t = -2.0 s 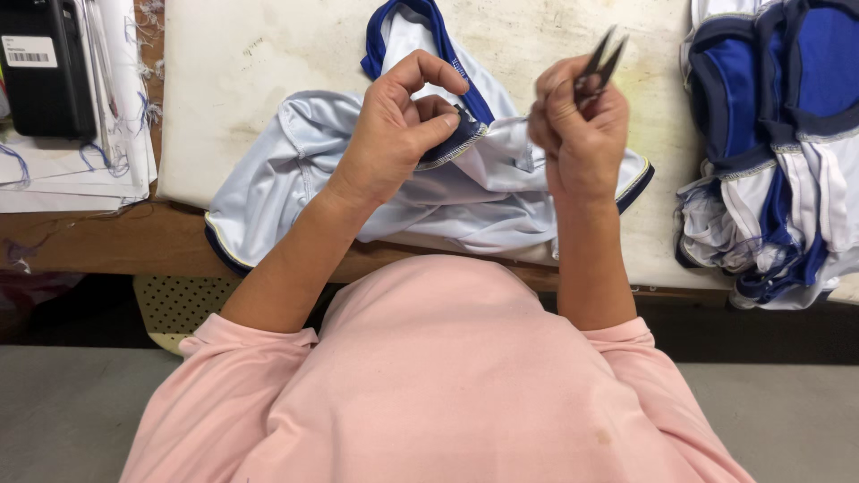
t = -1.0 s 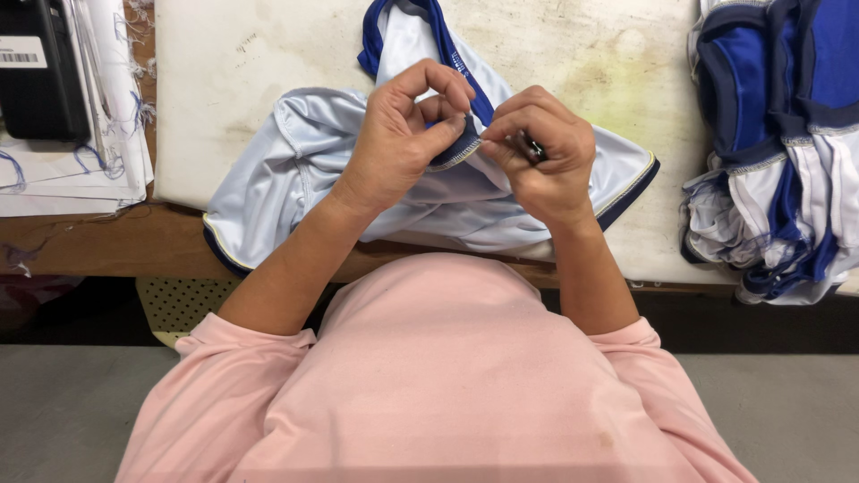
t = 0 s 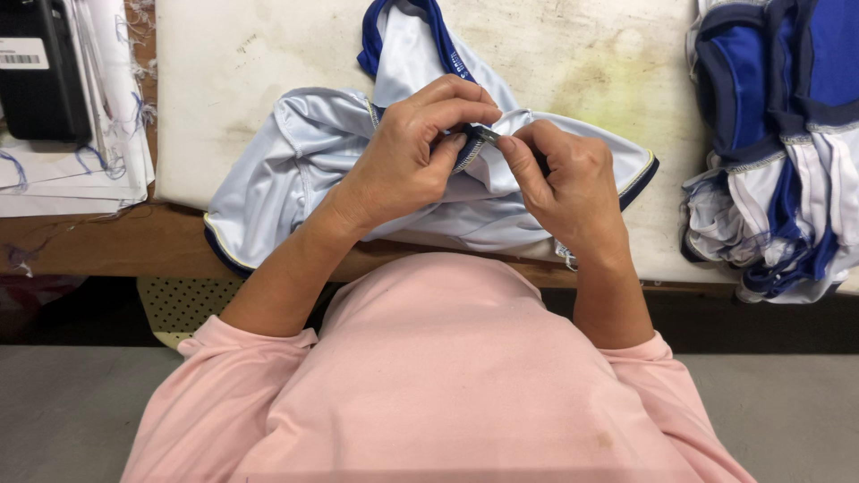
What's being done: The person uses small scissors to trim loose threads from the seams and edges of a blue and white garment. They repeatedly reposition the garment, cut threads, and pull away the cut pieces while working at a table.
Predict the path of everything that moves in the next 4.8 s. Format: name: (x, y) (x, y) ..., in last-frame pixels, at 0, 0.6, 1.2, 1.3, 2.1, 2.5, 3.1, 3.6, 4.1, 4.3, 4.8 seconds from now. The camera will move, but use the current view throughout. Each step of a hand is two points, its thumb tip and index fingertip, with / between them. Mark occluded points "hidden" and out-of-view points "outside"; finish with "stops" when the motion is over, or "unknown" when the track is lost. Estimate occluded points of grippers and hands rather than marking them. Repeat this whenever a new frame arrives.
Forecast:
white and blue jersey: (429, 181) (432, 170) (428, 180) (428, 181) (433, 182) (435, 184) (437, 186) (441, 174) (443, 173) (444, 172) (446, 179)
small black thread snips: (502, 142) (562, 110) (585, 89) (578, 93) (514, 117) (535, 117) (518, 132) (555, 94) (589, 76) (586, 88) (560, 128)
left hand: (459, 134)/(496, 120) (461, 37)/outside (487, 132)/(494, 119) (486, 117)/(490, 117) (477, 108)/(492, 106) (477, 117)/(486, 113) (481, 134)/(482, 112) (456, 134)/(478, 90) (450, 120)/(463, 70) (459, 122)/(472, 80) (488, 122)/(499, 110)
right hand: (498, 139)/(512, 151) (533, 126)/(534, 133) (560, 98)/(560, 121) (563, 90)/(557, 97) (511, 122)/(524, 128) (528, 123)/(535, 126) (518, 135)/(520, 145) (528, 107)/(527, 108) (564, 96)/(545, 84) (551, 104)/(548, 89) (504, 125)/(517, 101)

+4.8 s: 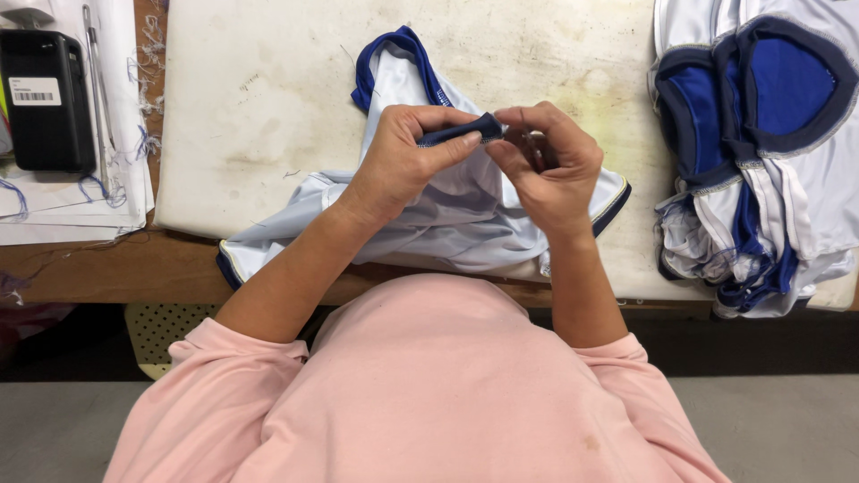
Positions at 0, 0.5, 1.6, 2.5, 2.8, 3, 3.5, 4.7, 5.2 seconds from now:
white and blue jersey: (436, 195) (430, 189) (436, 195) (460, 198) (452, 198) (452, 201) (441, 188) (460, 142) (429, 151)
small black thread snips: (540, 148) (549, 107) (553, 87) (696, 54) (550, 141) (533, 140) (553, 136) (609, 46) (501, 140)
left hand: (474, 142)/(484, 132) (441, 135)/(463, 128) (431, 148)/(429, 151) (517, 151)/(542, 133) (499, 142)/(524, 106) (502, 150)/(526, 117) unknown
right hand: (489, 145)/(500, 124) (517, 116)/(518, 120) (503, 108)/(508, 119) (647, 41)/(643, 57) (538, 137)/(555, 140) (519, 135)/(532, 145) (520, 139)/(541, 134) (594, 54)/(585, 67) (446, 131)/(455, 128)

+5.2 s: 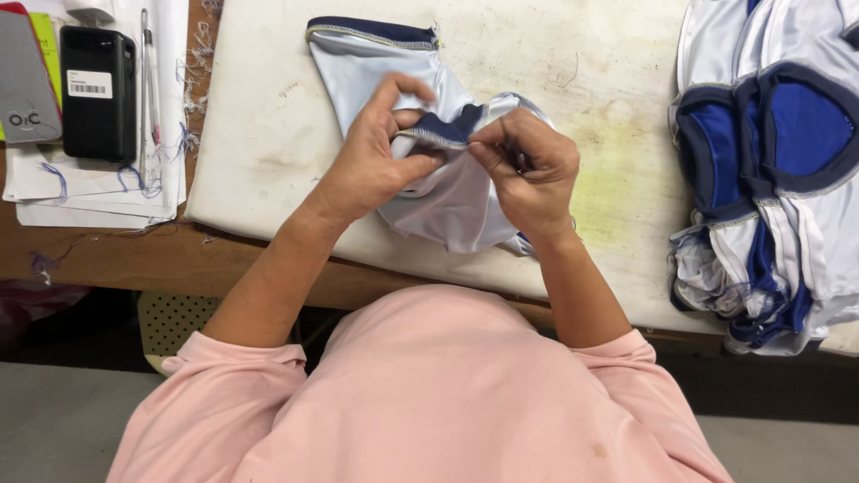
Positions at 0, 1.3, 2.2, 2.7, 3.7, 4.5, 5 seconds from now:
white and blue jersey: (450, 161) (455, 165) (460, 141) (493, 94) (444, 109) (436, 107) (437, 106)
small black thread snips: (518, 154) (504, 155) (637, 182) (645, 157) (545, 128) (539, 119) (570, 104)
left hand: (447, 160)/(444, 122) (463, 178)/(491, 155) (375, 67)/(376, 25) (497, 141)/(507, 73) (522, 150)/(520, 145) (514, 144)/(504, 141) (504, 149)/(520, 144)
right hand: (467, 143)/(475, 141) (505, 159)/(500, 191) (613, 191)/(610, 191) (624, 146)/(627, 147) (529, 128)/(528, 124) (523, 131)/(526, 135) (555, 106)/(550, 115)

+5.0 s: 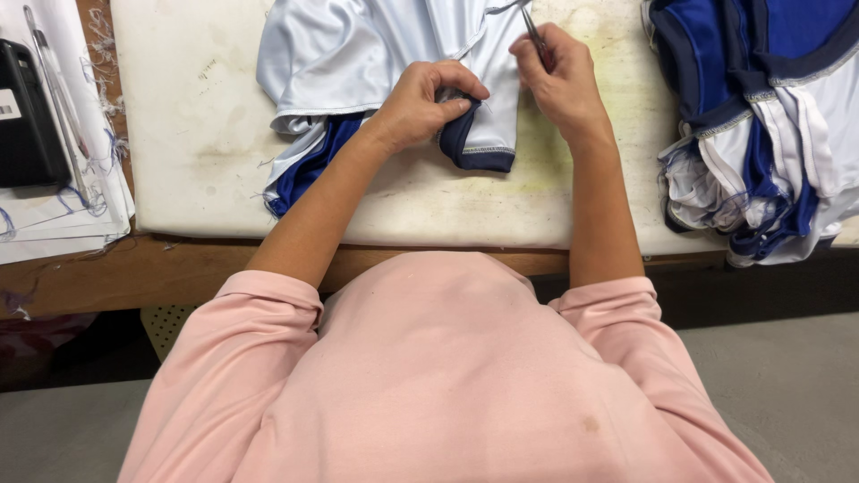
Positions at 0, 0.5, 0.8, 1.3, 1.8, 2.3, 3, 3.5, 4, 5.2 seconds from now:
small black thread snips: (536, 39) (494, 96) (489, 93) (499, 101) (492, 97) (500, 88) (520, 42) (498, 87) (493, 91) (513, 85)
left hand: (468, 106)/(485, 97) (473, 112)/(489, 89) (473, 113)/(491, 85) (473, 88)/(478, 71) (474, 86)/(478, 69) (473, 72)/(477, 58) (467, 88)/(464, 74) (471, 83)/(483, 73) (473, 92)/(486, 79) (485, 101)/(485, 52)
right hand: (518, 45)/(515, 57) (495, 91)/(502, 121) (491, 93)/(498, 121) (506, 100)/(497, 122) (496, 93)/(490, 121) (504, 91)/(495, 113) (499, 52)/(497, 71) (502, 90)/(498, 105) (497, 90)/(492, 109) (522, 82)/(513, 115)

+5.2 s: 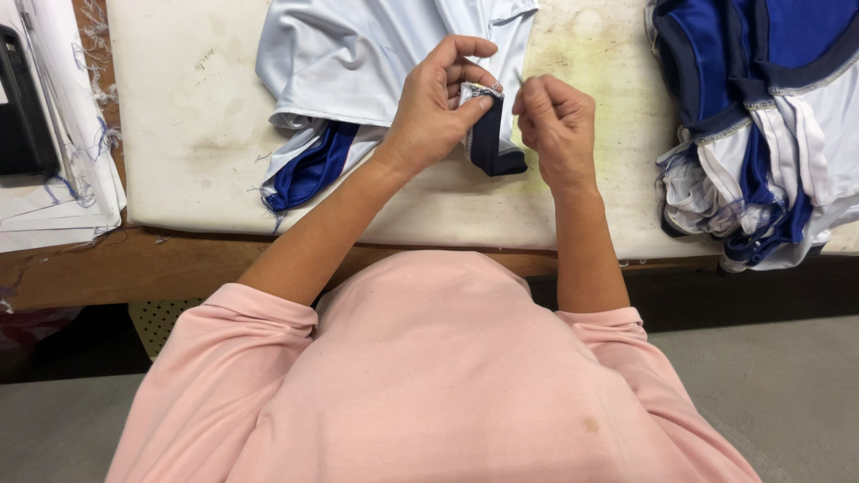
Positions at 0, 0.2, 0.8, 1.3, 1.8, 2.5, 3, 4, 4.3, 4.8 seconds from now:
white and blue jersey: (387, 67) (387, 67) (400, 67) (412, 18) outside (445, 101) (422, 138) (460, 182) (450, 183) (443, 178)
small black thread snips: (521, 82) (518, 81) (580, 104) (591, 105) (591, 97) (590, 87) outside (537, 154) (534, 93) (549, 80)
left hand: (493, 97)/(494, 48) (485, 103)/(484, 46) (458, 131)/(482, 78) (309, 189)/(246, 139) (35, 57)/(19, 42) (390, 175)/(413, 141) (340, 68)/(317, 48) (464, 148)/(447, 103) (467, 144)/(474, 115) (456, 163)/(481, 152)
right hand: (531, 79)/(520, 112) (532, 81)/(518, 107) (532, 97)/(556, 86) (544, 105)/(566, 88) (753, 99)/(758, 74) (562, 96)/(586, 79) outside (483, 142)/(497, 110) (493, 110)/(490, 114) (516, 87)/(518, 89)

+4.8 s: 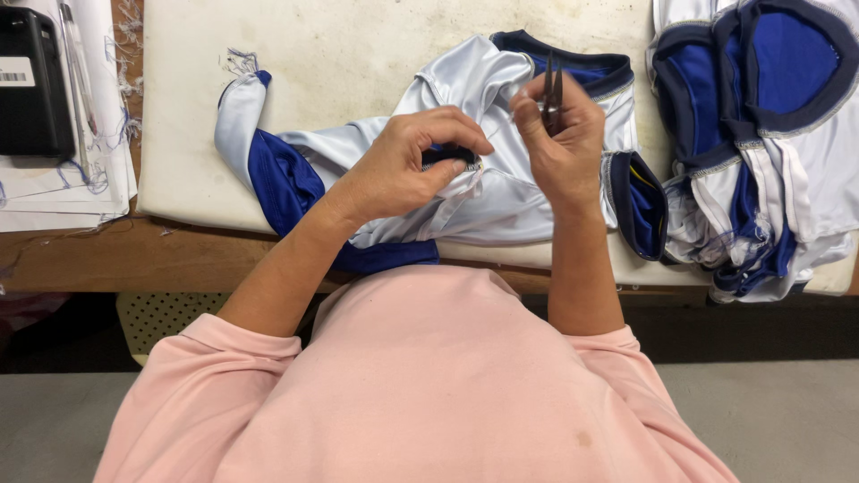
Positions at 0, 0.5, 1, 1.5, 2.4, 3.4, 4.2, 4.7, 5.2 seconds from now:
small black thread snips: (552, 97) (502, 163) (511, 164) (530, 151) (546, 124) (508, 162) (537, 154) (515, 167) (493, 179)
left hand: (462, 169)/(486, 158) (474, 172)/(501, 148) (470, 173)/(499, 143) (475, 162)/(462, 65) (480, 159)/(476, 148) (478, 158)/(483, 150) (482, 166)/(489, 163) (473, 166)/(477, 149) (477, 182)/(481, 171)
right hand: (521, 101)/(522, 103) (507, 162)/(509, 180) (507, 165)/(513, 169) (499, 151)/(501, 151) (530, 130)/(517, 138) (515, 163)/(507, 186) (507, 161)/(507, 153) (517, 159)/(508, 175) (507, 177)/(497, 205)

